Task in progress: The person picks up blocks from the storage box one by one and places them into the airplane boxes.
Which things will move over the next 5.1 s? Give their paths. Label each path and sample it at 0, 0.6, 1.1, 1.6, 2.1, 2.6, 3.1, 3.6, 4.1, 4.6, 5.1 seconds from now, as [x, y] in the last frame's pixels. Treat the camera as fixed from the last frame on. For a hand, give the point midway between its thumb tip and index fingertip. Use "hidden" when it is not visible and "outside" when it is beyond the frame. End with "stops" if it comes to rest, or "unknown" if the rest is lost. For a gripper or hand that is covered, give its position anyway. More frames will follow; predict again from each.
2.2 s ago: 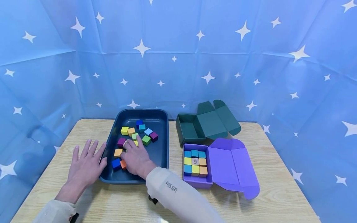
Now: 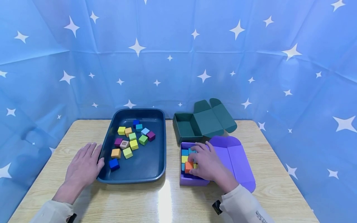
red-orange block: [189, 167] [186, 171] stops
right hand: [193, 168] [191, 173] [191, 175] [191, 175] [189, 173] [165, 163] [133, 166] [119, 164] stops

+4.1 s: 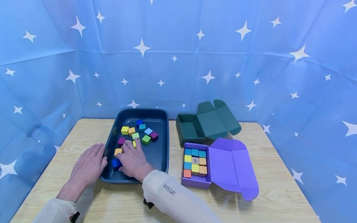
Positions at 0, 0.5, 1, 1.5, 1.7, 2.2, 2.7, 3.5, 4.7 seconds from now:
dark blue block: [117, 164] [117, 164] [116, 164] [126, 157] [136, 154] [162, 147] [184, 147] [198, 169] [195, 174]
right hand: [121, 163] [121, 162] [121, 163] [130, 156] [140, 152] [165, 146] [188, 147] [203, 167] [201, 176]

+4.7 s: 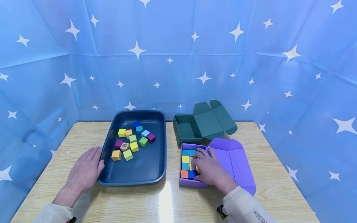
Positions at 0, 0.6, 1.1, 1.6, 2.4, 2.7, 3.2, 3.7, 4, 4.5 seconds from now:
yellow-green block: [128, 155] [128, 155] [128, 155] [128, 155] [128, 155] [127, 156] [127, 157] [127, 154] [134, 152] [159, 149]
right hand: [199, 176] [198, 176] [178, 161] [140, 155] [130, 154] [129, 154] [129, 156] [131, 154] [138, 153] [162, 149]

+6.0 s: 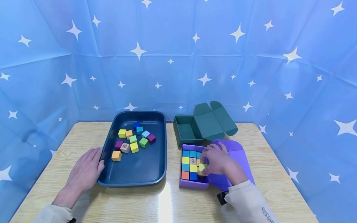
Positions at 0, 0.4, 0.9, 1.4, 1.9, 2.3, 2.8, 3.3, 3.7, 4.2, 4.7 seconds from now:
yellow-green block: [203, 168] [202, 175] [200, 176] [199, 177] hidden hidden hidden hidden hidden hidden hidden
purple cardboard box: [213, 167] [213, 167] [213, 167] [213, 167] [213, 167] [213, 167] [214, 167] [226, 168] [241, 168] [250, 161] [248, 150]
right hand: [206, 169] [205, 176] [205, 178] [206, 177] [187, 167] [181, 175] [185, 181] [197, 179] [211, 177] [221, 168] [227, 162]

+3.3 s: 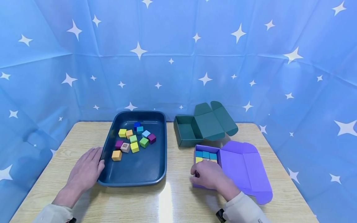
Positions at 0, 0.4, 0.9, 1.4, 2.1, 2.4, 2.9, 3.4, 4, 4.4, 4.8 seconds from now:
purple cardboard box: [226, 168] [242, 168] [250, 161] [248, 150] [248, 145] [254, 145] [255, 140] [255, 137] [253, 137] [252, 136] [250, 135]
right hand: [197, 179] [212, 177] [221, 168] [227, 162] [231, 155] [236, 154] [238, 149] [237, 146] [235, 146] stops

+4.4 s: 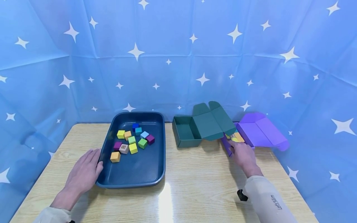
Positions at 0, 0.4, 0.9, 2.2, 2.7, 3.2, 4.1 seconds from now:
dark green cardboard box: [201, 125] [201, 125] [201, 125] [200, 125] [196, 125] [194, 126] [195, 134]
right hand: [233, 145] [233, 145] [231, 145] [184, 142] [180, 143] [177, 143] [174, 152]

